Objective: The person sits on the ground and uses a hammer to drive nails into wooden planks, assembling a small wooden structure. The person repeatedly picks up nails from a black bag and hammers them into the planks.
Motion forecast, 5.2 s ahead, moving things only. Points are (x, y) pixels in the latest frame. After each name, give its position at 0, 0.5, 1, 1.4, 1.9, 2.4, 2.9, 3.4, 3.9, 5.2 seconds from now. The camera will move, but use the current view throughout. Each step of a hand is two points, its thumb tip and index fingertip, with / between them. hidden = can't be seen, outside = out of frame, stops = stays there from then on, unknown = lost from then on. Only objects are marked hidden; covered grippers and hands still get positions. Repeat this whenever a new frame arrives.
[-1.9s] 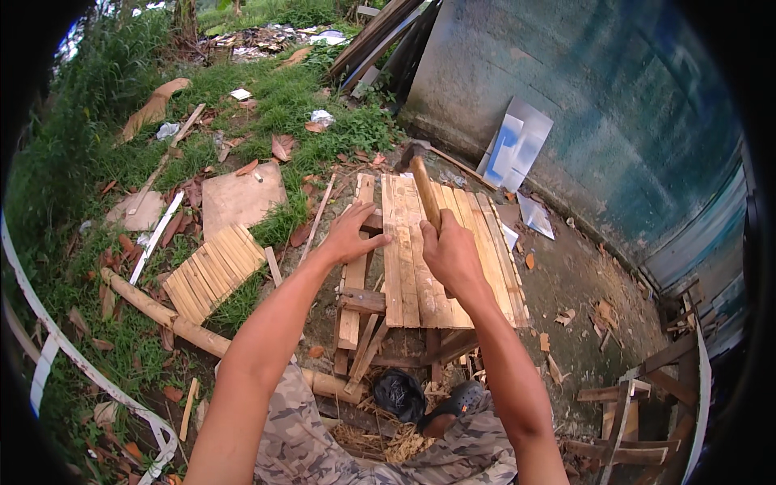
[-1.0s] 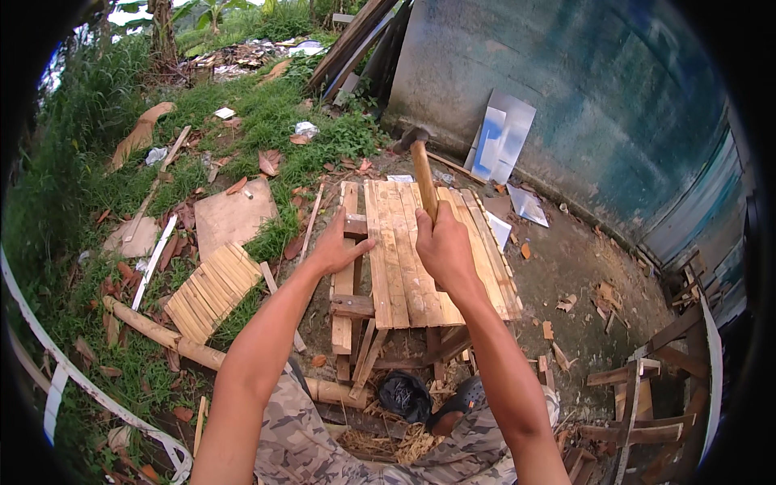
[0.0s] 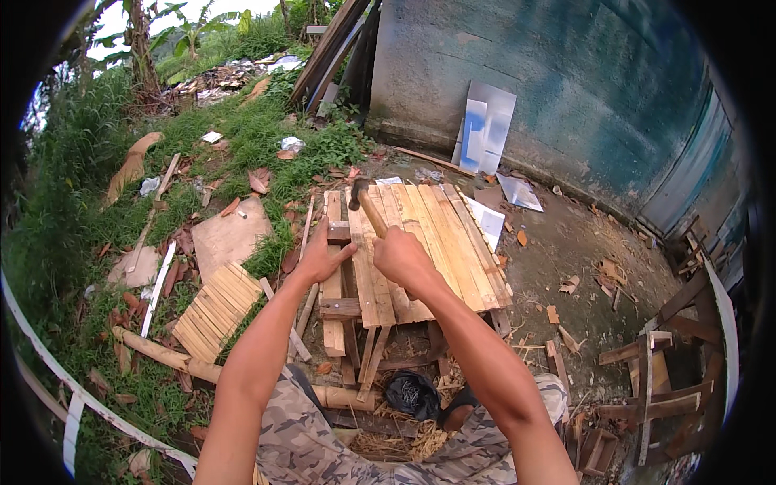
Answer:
claw hammer with wooden handle: (373, 216) (368, 232) (458, 249) (445, 248) (443, 248) (462, 248) (511, 256) (500, 261) (493, 262) (482, 273)
long pale wooden slat: (366, 353) (366, 353) (366, 353) (366, 353) (380, 353) (409, 386) (298, 370) (309, 289) (305, 290) (340, 254)
left hand: (356, 246)/(322, 217) (357, 247)/(323, 218) (278, 313)/(272, 309) (357, 396)/(343, 394) (365, 389)/(356, 379) (352, 451)/(338, 447) (262, 473)/(250, 448) (266, 356)/(284, 329) (274, 362)/(289, 334) (346, 262)/(324, 252)
right hand: (382, 251)/(390, 249) (377, 255)/(389, 259) (449, 273)/(455, 281) (440, 276)/(447, 285) (434, 273)/(441, 285) (454, 280)/(460, 287) (498, 277)/(494, 283) (491, 285)/(487, 291) (486, 290)/(484, 295) (477, 302)/(480, 310)

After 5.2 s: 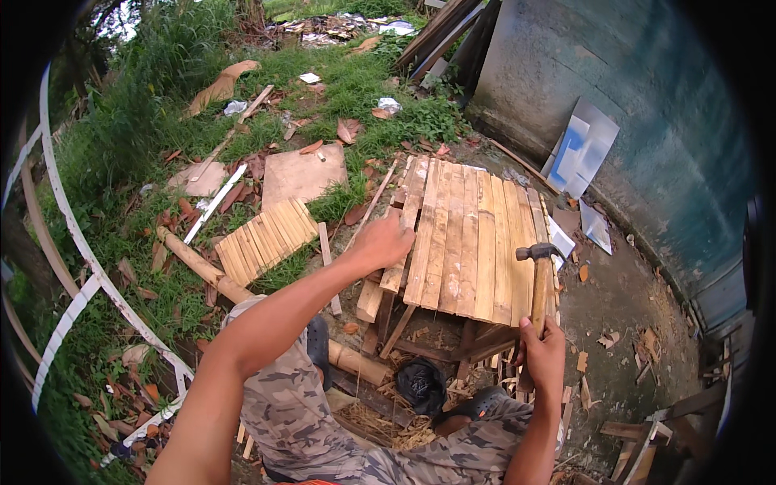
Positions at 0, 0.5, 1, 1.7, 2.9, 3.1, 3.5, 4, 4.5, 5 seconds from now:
claw hammer with wooden handle: (540, 291) (527, 294) (527, 295) (525, 295) (520, 298) (518, 294) (518, 297) (523, 295) stops
left hand: (410, 230)/(392, 214) (419, 239)/(399, 216) (420, 242)/(400, 219) (418, 243)/(399, 222) (426, 221)/(408, 194) (428, 221)/(404, 193) (430, 213)/(413, 188) (426, 407)/(431, 404) (419, 387)/(417, 383) (425, 420)/(421, 408)
right hand: (524, 319)/(523, 328) (512, 323)/(512, 331) (511, 324)/(512, 331) (508, 326)/(511, 332) (502, 328)/(506, 332) (503, 326)/(508, 327) (503, 328)/(509, 330) (508, 323)/(516, 320) (517, 323)/(524, 320) (515, 323)/(524, 319)

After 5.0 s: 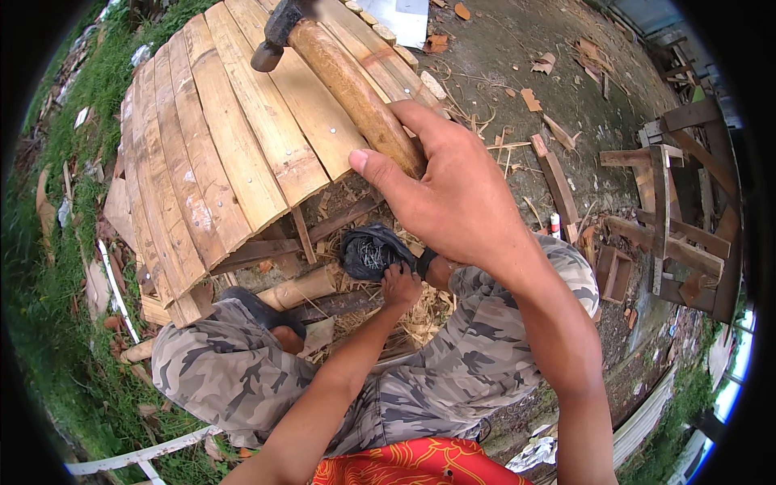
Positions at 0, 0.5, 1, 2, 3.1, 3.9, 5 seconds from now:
claw hammer with wooden handle: (352, 91) (343, 98) (346, 96) (221, 226) (295, 252) (325, 292) (329, 274)
small metal nail: hidden hidden hidden (136, 226) (144, 208) (154, 187) (157, 188)
left hand: (414, 274)/(402, 264) (394, 262)/(389, 261) (393, 257)/(389, 257) (133, 242)/(137, 229) (143, 217)/(145, 206) (152, 192)/(153, 188) (155, 194)/(149, 177)
right hand: (362, 160)/(384, 131) (353, 162)/(377, 140) (360, 162)/(384, 142) (265, 289)/(273, 240) (336, 296)/(324, 261) (383, 271)/(344, 263) (395, 266)/(353, 250)

